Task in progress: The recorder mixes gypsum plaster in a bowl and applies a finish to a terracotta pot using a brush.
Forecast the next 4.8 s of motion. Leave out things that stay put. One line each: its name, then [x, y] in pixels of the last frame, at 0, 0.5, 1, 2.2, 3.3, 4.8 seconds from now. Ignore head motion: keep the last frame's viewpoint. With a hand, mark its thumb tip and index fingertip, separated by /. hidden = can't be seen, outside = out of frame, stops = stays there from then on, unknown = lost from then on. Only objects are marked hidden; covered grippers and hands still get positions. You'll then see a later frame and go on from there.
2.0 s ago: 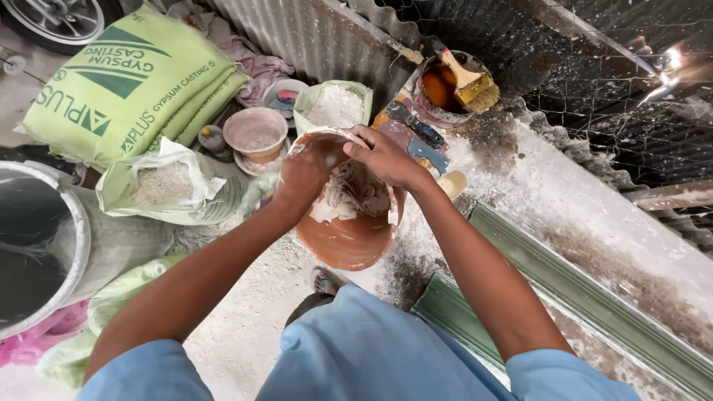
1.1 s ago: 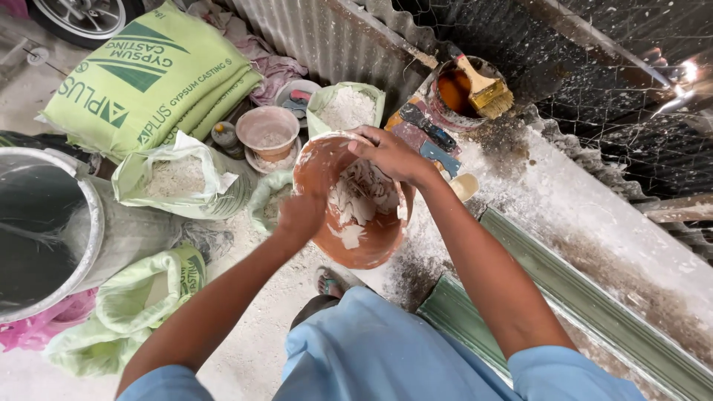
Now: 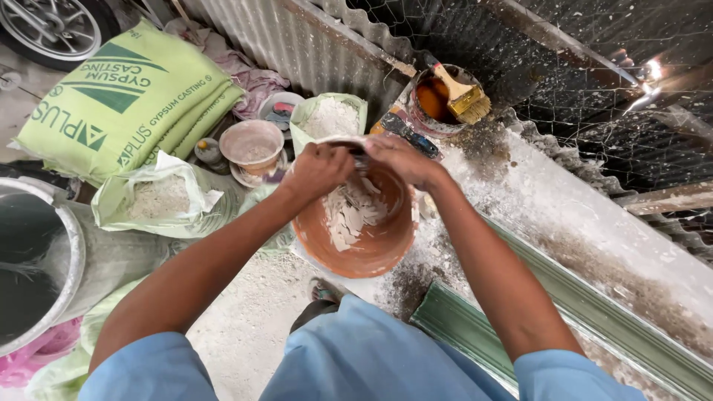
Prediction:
terracotta-colored pot: [354, 209] [348, 208] [350, 213] [380, 227] [375, 238] [364, 257]
scraper with purple handle: [354, 159] [339, 178] [323, 197] [383, 266] [365, 226] hidden
left hand: [342, 163]/[331, 155] [312, 176]/[312, 171] [347, 164]/[352, 172] [395, 254]/[395, 242] [383, 245]/[380, 233] [361, 222]/[346, 201]
right hand: [367, 145]/[360, 144] [358, 144]/[358, 140] [356, 151]/[351, 146] [400, 182]/[391, 167] [342, 202]/[333, 196] [354, 216]/[348, 193]

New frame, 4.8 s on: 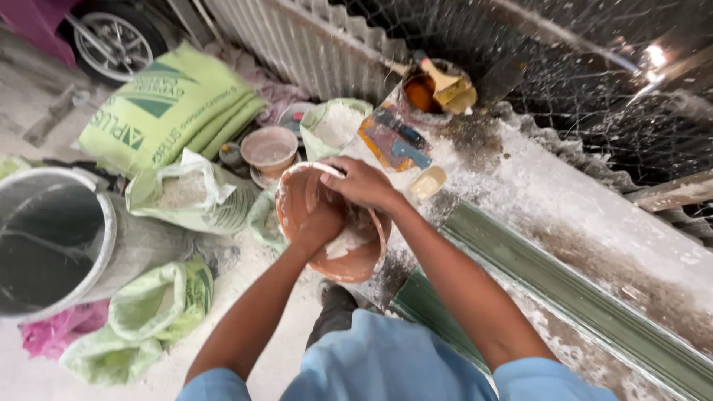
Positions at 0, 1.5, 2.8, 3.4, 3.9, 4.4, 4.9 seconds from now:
terracotta-colored pot: [333, 222] [344, 203] [370, 199] [357, 196] [348, 195] stops
scraper with purple handle: hidden hidden [354, 168] [388, 140] [373, 128] [347, 124] [341, 131]
left hand: [341, 197]/[328, 176] [317, 241]/[333, 224] [341, 178]/[337, 174] [391, 166]/[387, 155] [371, 153]/[367, 146] [353, 153]/[349, 145] [353, 154]/[347, 135]
right hand: [322, 179]/[321, 163] [362, 157]/[370, 143] [423, 139]/[401, 144] [423, 136]/[397, 139] [379, 156]/[380, 140] [369, 169]/[359, 144] [377, 166]/[367, 133]

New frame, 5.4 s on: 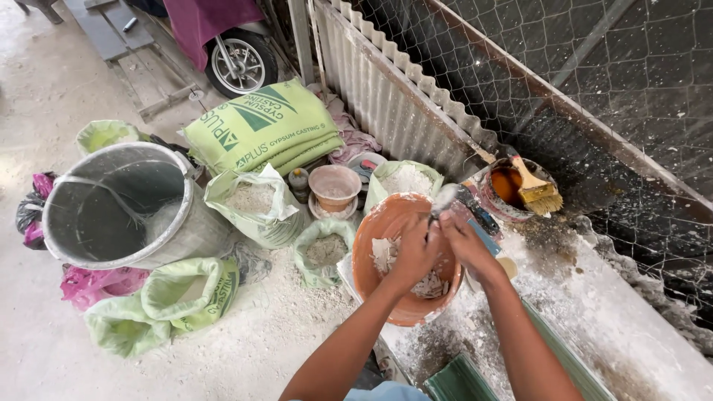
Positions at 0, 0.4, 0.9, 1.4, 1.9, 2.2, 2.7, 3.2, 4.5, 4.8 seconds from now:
terracotta-colored pot: [407, 260] [409, 253] [408, 258] [424, 262] [430, 276] [444, 286] [510, 393] [464, 339] [330, 202] [334, 212]
scraper with purple handle: [438, 209] [441, 230] [444, 213] [420, 235] [444, 270] [431, 258] [394, 256] [454, 232] stops
left hand: [430, 223]/[431, 223] [440, 241]/[438, 244] [442, 229]/[445, 224] [426, 242]/[425, 239] [429, 280]/[429, 275] [428, 269]/[433, 270] [400, 260]/[402, 252] [399, 301]/[417, 302] [261, 157]/[257, 126] [323, 222]/[314, 175]
right hand: [444, 215]/[434, 213] [460, 205]/[443, 208] [457, 212]/[439, 214] [473, 222]/[459, 208] [475, 244]/[480, 231] [503, 297]/[500, 272] outside [539, 361]/[509, 354] [385, 215]/[369, 212] [394, 231]/[378, 231]

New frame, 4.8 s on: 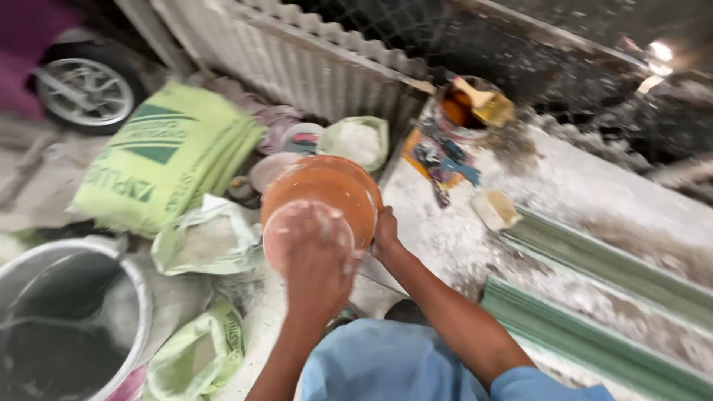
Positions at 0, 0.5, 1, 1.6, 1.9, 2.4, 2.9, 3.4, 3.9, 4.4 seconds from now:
terracotta-colored pot: [322, 214] [409, 201] [575, 217] [636, 203] [615, 170] [603, 163] [595, 164] [601, 170] [612, 173] [411, 223]
cream plastic scoop: [496, 209] [496, 209] [499, 196] [502, 181] [500, 157] stops
wide paintbrush with wooden handle: [485, 101] [485, 101] [485, 101] [485, 101] [485, 101] [474, 109] [478, 86] [524, 80] [465, 66] [344, 232]
left hand: [358, 252]/[324, 211] [326, 222]/[342, 196] [507, 251]/[496, 239] [501, 197]/[503, 193] [507, 166]/[506, 163] [477, 99]/[464, 107] [484, 98]/[471, 87] [522, 93]/[527, 81] [456, 71]/[454, 71] [349, 228]/[348, 236]
right hand: [388, 203]/[372, 209] [478, 201]/[463, 189] [630, 268]/[632, 246] [661, 250]/[670, 235] [635, 209]/[643, 200] [627, 200]/[630, 193] [626, 197]/[621, 188] [626, 206]/[624, 197] [631, 231]/[621, 222] [457, 257]/[464, 237]

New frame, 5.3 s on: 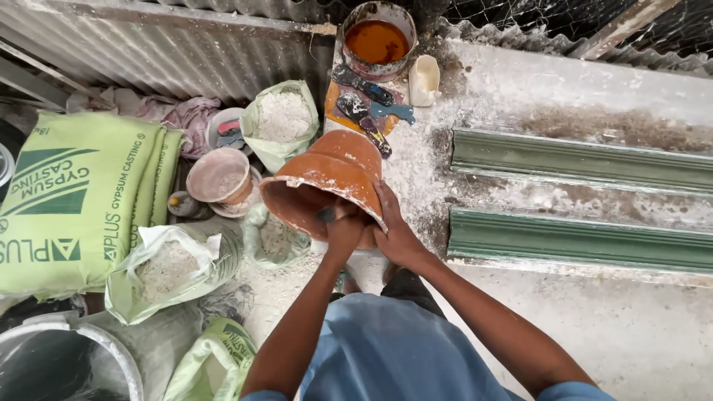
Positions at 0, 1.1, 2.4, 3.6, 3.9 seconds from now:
terracotta-colored pot: [326, 187] [322, 180] [305, 184] [329, 188] [321, 191]
wide paintbrush with wooden handle: [330, 214] [320, 208] [276, 222] [356, 233] [314, 231]
left hand: [357, 216]/[358, 207] [328, 213]/[321, 199] [300, 223]/[292, 207] [343, 227]/[342, 214] [323, 228]/[314, 214]
right hand: [380, 229]/[380, 183] [376, 221]/[374, 160] [364, 230]/[366, 182] [379, 233]/[390, 184] [369, 241]/[383, 195]

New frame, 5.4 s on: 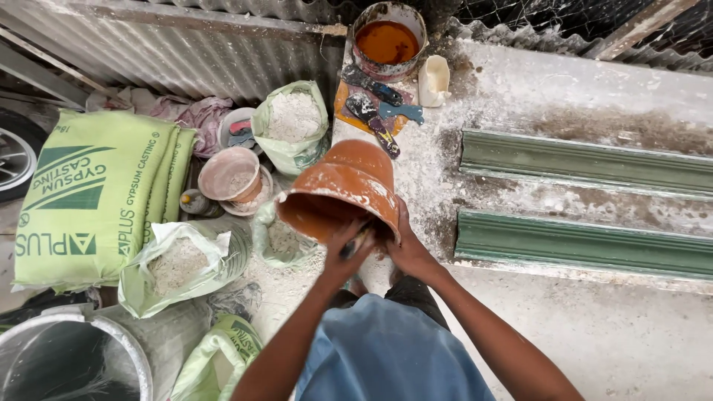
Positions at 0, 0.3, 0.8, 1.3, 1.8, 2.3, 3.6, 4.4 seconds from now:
wide paintbrush with wooden handle: [355, 242] [336, 240] [342, 250] [339, 215] [340, 236] [311, 230] [364, 237] [321, 232]
left hand: [370, 243]/[360, 222] [345, 236]/[337, 220] [351, 248]/[342, 229] [361, 215]/[359, 209] [354, 238]/[348, 227] [323, 234]/[318, 218] [370, 231]/[362, 212] [338, 224]/[330, 208]
right hand: [387, 236]/[400, 191] [378, 236]/[391, 192] [383, 241]/[398, 196] [381, 248]/[389, 196] [381, 242]/[390, 194] [380, 240]/[387, 195] [390, 235]/[405, 200] [373, 228]/[382, 206]

